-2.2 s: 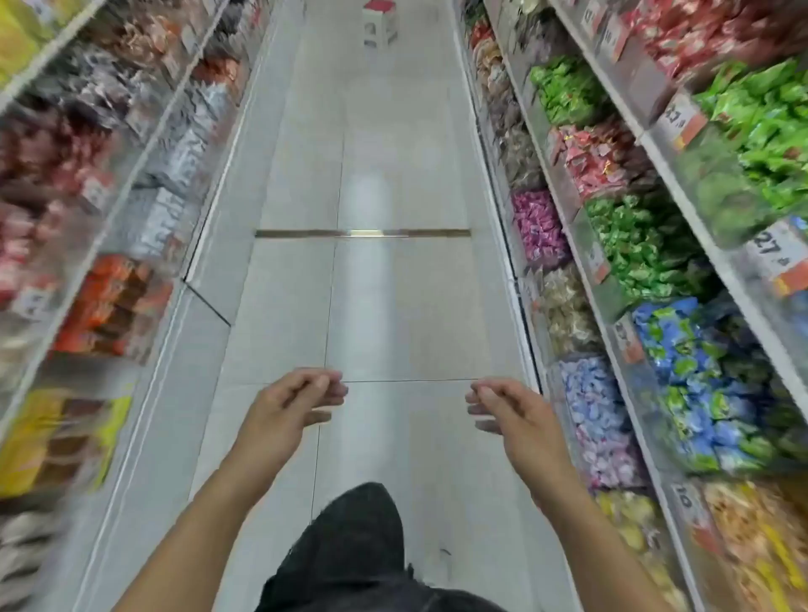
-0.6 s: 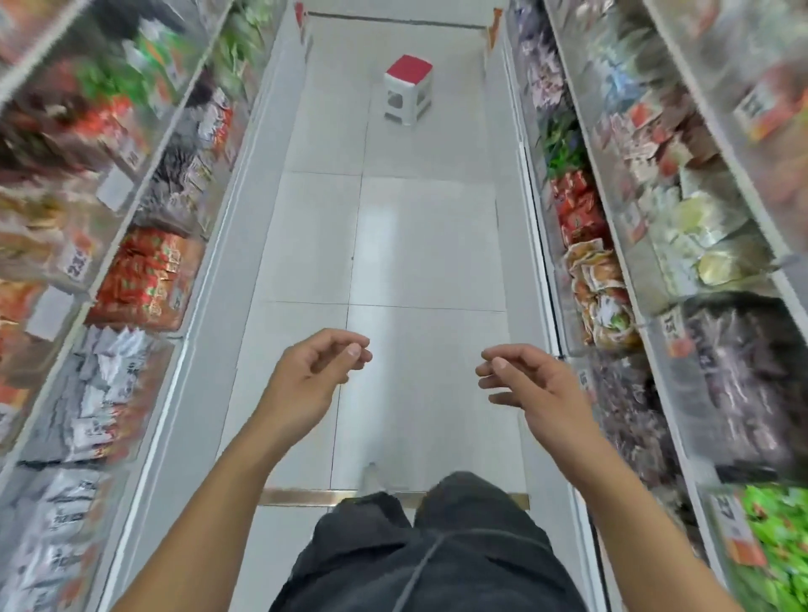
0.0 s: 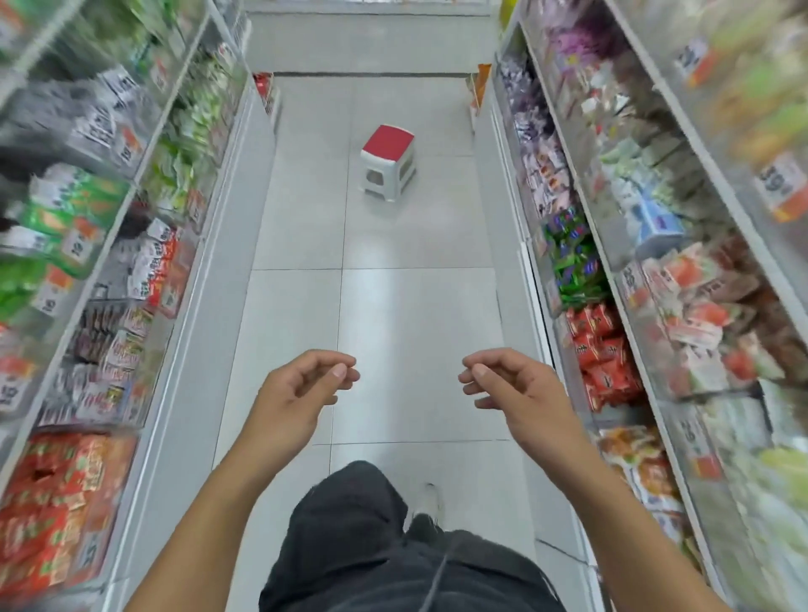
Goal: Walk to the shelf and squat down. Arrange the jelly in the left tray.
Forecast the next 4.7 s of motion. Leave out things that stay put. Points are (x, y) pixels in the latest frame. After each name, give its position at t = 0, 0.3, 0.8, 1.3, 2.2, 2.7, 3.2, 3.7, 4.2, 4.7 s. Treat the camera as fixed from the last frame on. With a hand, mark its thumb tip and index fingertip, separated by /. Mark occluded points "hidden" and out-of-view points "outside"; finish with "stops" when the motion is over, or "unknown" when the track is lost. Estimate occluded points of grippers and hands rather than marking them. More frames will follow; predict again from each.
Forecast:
clear plastic tray: hidden (511, 77) (511, 77) (511, 77) (511, 77) (511, 77) (515, 74) (506, 72) (496, 70) (503, 80)
left hand: (339, 370)/(355, 366) (325, 189)/(335, 187) (405, 32)/(413, 33) outside outside (496, 35)/(503, 37) (491, 71)/(495, 72) (492, 61)/(492, 63) (483, 53)/(489, 55) (481, 57)/(478, 60)
right hand: (478, 371)/(466, 367) (418, 187)/(409, 185) (465, 60)/(460, 57) outside outside (497, 58)/(506, 60) (501, 79)/(500, 83) (494, 77)/(492, 78) (484, 65)/(491, 68) (491, 80)/(487, 86)

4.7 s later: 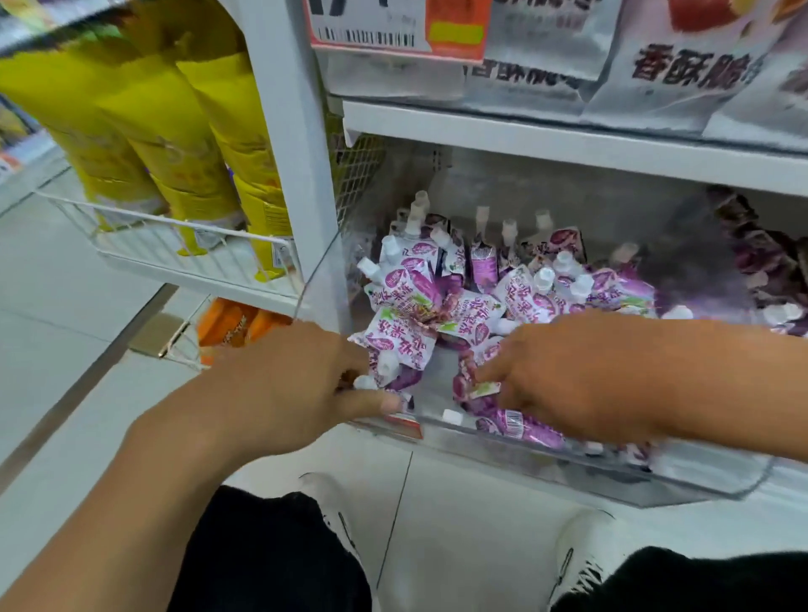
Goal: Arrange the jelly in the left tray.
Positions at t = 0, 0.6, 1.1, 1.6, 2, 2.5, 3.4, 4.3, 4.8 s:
purple and white jelly pouch: hidden hidden hidden hidden hidden (435, 308) (373, 335) (434, 252) (381, 236)
left hand: (406, 400)/(335, 396) (370, 367)/(339, 383) (376, 370)/(350, 373) (438, 326)/(388, 261) (411, 321)/(395, 336) (387, 321)/(390, 310) (355, 355)/(332, 335) (364, 356)/(378, 365) (407, 260)/(363, 208)
right hand: (515, 399)/(500, 417) (397, 392)/(449, 387) (344, 327)/(388, 306) (482, 298)/(513, 271) (448, 278)/(465, 267) (440, 321)/(419, 298) (362, 351)/(354, 325) (429, 282)/(414, 221) (398, 281)/(406, 255)

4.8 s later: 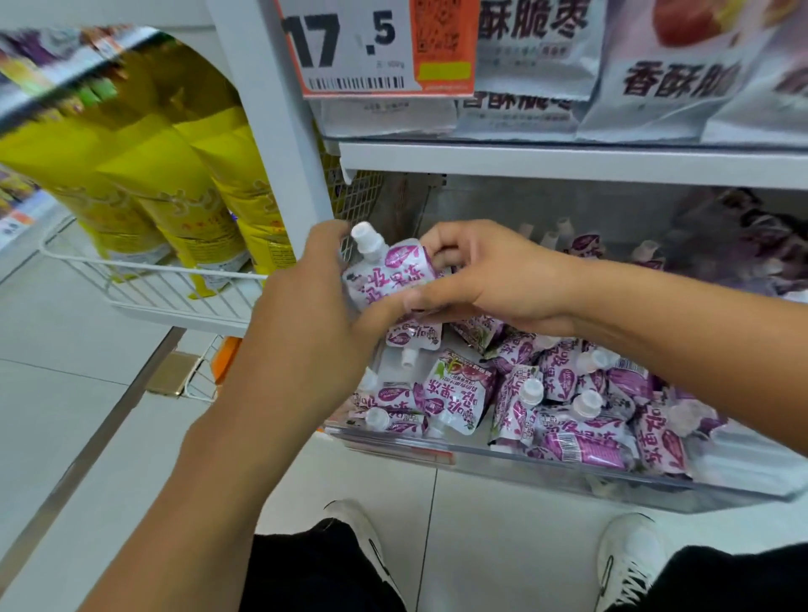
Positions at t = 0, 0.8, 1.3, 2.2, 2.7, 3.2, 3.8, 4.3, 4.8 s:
purple and white jelly pouch: (389, 271) (393, 357) (404, 382) stops
purple and white jelly pouch: (414, 334) (429, 281) (407, 331) (417, 363) (413, 363) stops
purple and white jelly pouch: hidden (465, 339) (465, 339) (419, 308) (412, 305) (410, 289) (416, 334) (423, 331) (422, 325)
purple and white jelly pouch: hidden hidden hidden (464, 314) (470, 347) (470, 347) (470, 347) (472, 355) (416, 295)
left hand: (416, 290)/(367, 241) (400, 326)/(385, 315) (423, 321)/(391, 297) (397, 353)/(399, 347) (393, 341)/(395, 335) (373, 345)/(389, 340) (398, 316)/(404, 296) (383, 310)/(398, 290) (381, 307)/(379, 305)
right hand: (409, 309)/(413, 281) (436, 264)/(431, 260) (403, 339)/(394, 326) (467, 378)/(467, 385) (432, 327)/(438, 288) (408, 294)/(433, 293) (436, 331)/(420, 323) (455, 331)/(502, 329) (412, 298)/(413, 308)

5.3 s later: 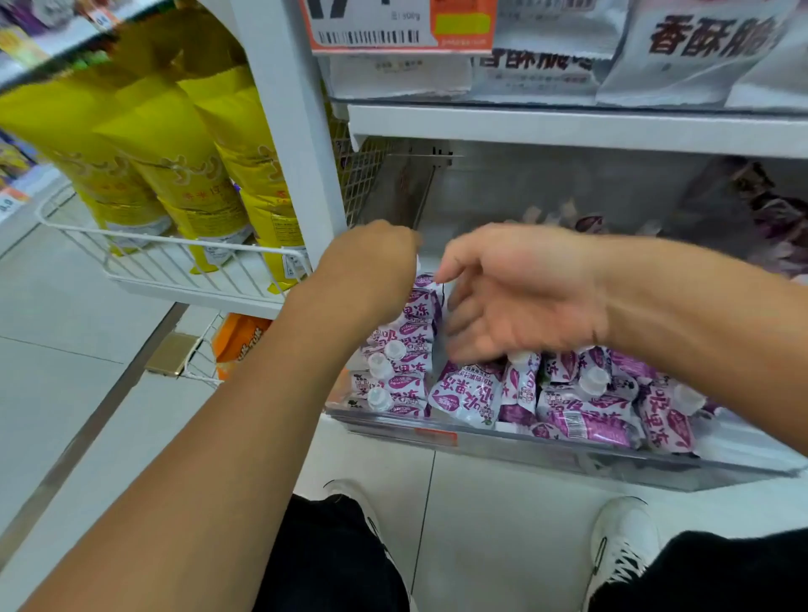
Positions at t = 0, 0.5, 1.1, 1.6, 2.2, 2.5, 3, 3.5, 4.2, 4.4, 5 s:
purple and white jelly pouch: hidden hidden (488, 314) (452, 241) (433, 263) (434, 271) (434, 276) hidden hidden hidden hidden
purple and white jelly pouch: hidden (478, 257) (478, 257) (478, 257) (477, 263) (466, 257) (436, 254) stops
purple and white jelly pouch: (467, 391) (467, 391) (467, 391) (467, 391) (467, 391) (467, 391) (467, 391) (453, 393) (485, 269) (458, 193) (435, 230)
left hand: (396, 266)/(408, 251) (405, 273)/(409, 251) (423, 275)/(421, 262) (420, 278)/(423, 264) (427, 256)/(416, 229) (402, 265)/(417, 248) (409, 260)/(411, 219) (412, 264)/(415, 226) (405, 270)/(416, 235) (406, 266)/(415, 227) (407, 270)/(413, 218)
right hand: (428, 291)/(428, 300) (455, 233)/(445, 262) (511, 319)/(491, 301) (443, 214)/(467, 226) (494, 276)/(482, 252) (482, 232)/(483, 235) (423, 245)/(408, 249) (476, 424)/(439, 367) (479, 270)/(505, 272) (461, 179)/(463, 184) (454, 238)/(447, 241)

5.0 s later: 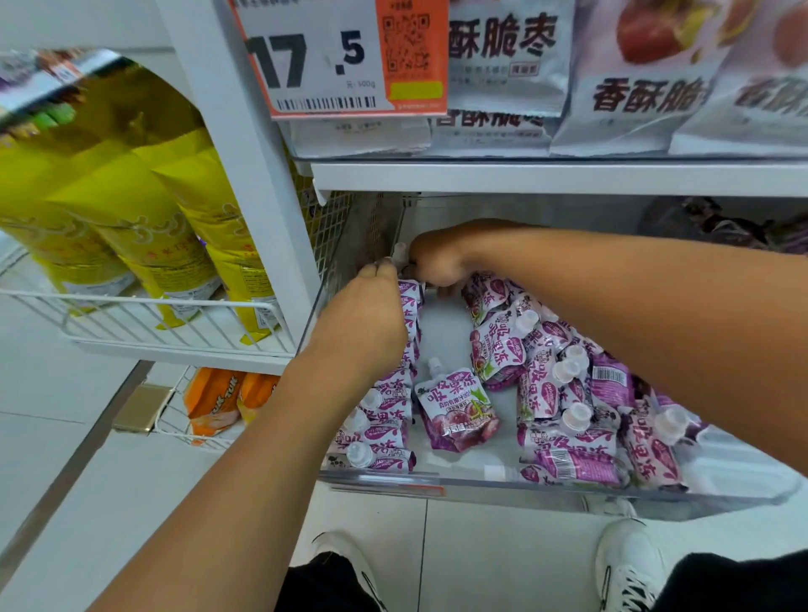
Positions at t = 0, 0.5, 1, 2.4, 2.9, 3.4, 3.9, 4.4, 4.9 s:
purple and white jelly pouch: (409, 294) (399, 290) (395, 285) stops
purple and white jelly pouch: (456, 409) (456, 409) hidden (428, 411) (450, 431) (477, 455) (471, 455) stops
purple and white jelly pouch: (572, 457) (572, 457) (572, 457) (572, 457) (560, 436) (485, 353) (481, 413) (465, 403) (464, 422)
purple and white jelly pouch: hidden hidden hidden (573, 456) (573, 456) (573, 456) (573, 456) (545, 450) (562, 386)
left hand: (383, 313)/(386, 259) (393, 339)/(410, 279) (369, 377)/(392, 345) (444, 416)/(427, 389) unknown
right hand: (428, 275)/(423, 278) (426, 244)/(420, 305) (381, 312)/(354, 377) (508, 445)/(473, 383) (525, 425)/(546, 416) (499, 323)/(514, 333) (574, 472)/(542, 407) (557, 458)/(479, 439) (574, 359)/(546, 345)

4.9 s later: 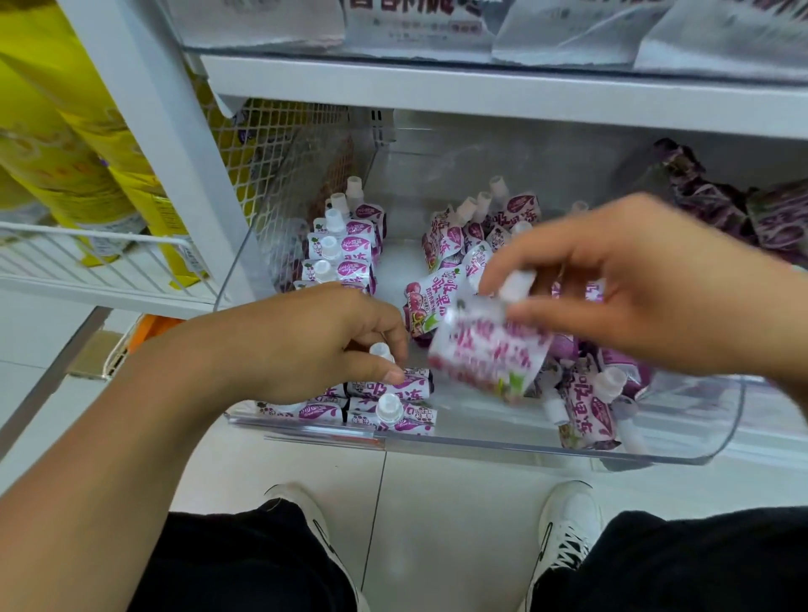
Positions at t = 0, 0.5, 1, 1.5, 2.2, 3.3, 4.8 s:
purple and white jelly pouch: (490, 346) (407, 317) (402, 324) (408, 347) (405, 353) (404, 346) (404, 346)
purple and white jelly pouch: (432, 300) (434, 307) (437, 312) (421, 308) (408, 328) (415, 320) (411, 318)
purple and white jelly pouch: hidden (473, 360) (473, 360) (473, 360) (473, 360) (416, 289) (422, 295)
purple and white jelly pouch: hidden hidden (514, 240) (514, 240) (514, 240) (514, 240) (421, 259)
left hand: (411, 378)/(410, 368) (415, 320)/(405, 299) (427, 312)/(401, 300) (415, 322)/(403, 321) (412, 314)/(377, 324) (403, 285)/(390, 267) (412, 268)/(400, 234)
right hand: (506, 316)/(479, 300) (399, 340)/(381, 298) (471, 291)/(447, 290) (405, 305)/(428, 299) (426, 340)/(404, 310) (404, 296)/(406, 289) (429, 239)/(400, 213)

